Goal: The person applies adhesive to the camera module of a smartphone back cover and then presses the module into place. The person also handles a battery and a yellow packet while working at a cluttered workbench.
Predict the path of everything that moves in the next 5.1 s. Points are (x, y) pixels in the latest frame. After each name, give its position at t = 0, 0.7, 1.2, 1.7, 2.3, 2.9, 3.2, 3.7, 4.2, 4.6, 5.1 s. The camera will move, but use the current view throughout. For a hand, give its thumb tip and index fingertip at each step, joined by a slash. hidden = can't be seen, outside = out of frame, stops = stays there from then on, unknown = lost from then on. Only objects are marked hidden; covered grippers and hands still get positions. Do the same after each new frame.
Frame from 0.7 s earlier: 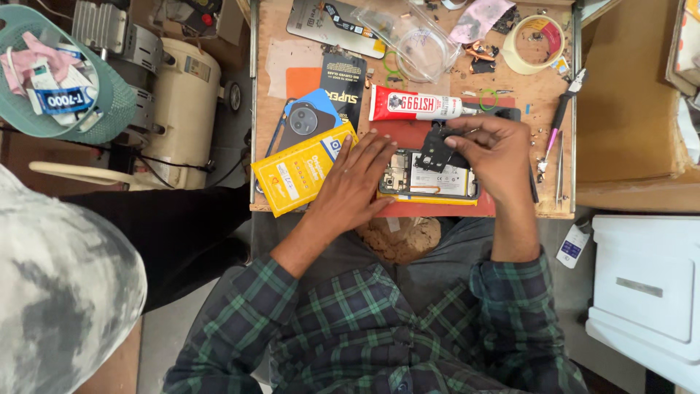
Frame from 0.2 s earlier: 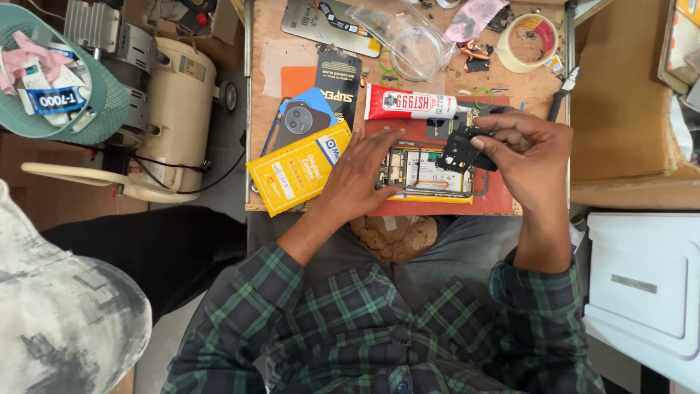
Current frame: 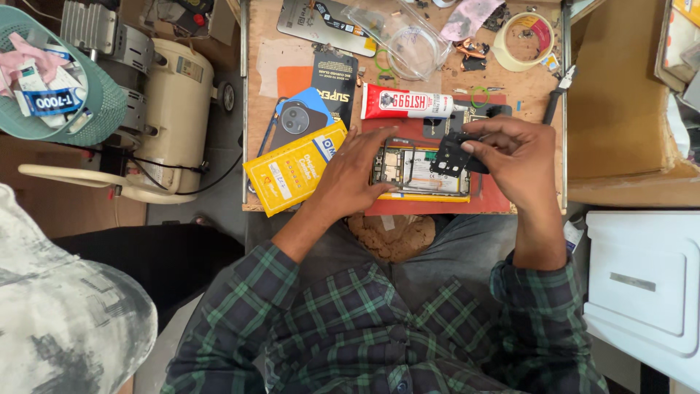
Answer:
black plastic motherboard cover plate: (456, 156) (423, 151) (405, 171) hidden hidden hidden hidden hidden hidden hidden hidden
thin black phone mid-frame: (427, 169) (439, 198) (436, 236) (436, 172) (430, 171) stops
left hand: (393, 191)/(392, 128) (383, 208)/(394, 200) (379, 239)/(386, 232) (386, 204)/(376, 182) (381, 202)/(381, 175) (382, 206)/(383, 172) (380, 206)/(382, 173) (378, 205)/(379, 167) (377, 204)/(377, 165) (375, 203)/(375, 165) (379, 204)/(377, 171)
right hand: (470, 144)/(471, 126) (430, 141)/(429, 128) (409, 158)/(407, 147) (497, 117)/(494, 126) (416, 194)/(412, 186) (421, 197)/(413, 188) (422, 198)/(412, 189) (427, 199)/(416, 188) (425, 198)/(409, 186) (423, 196)/(410, 184) (406, 195)/(410, 189)

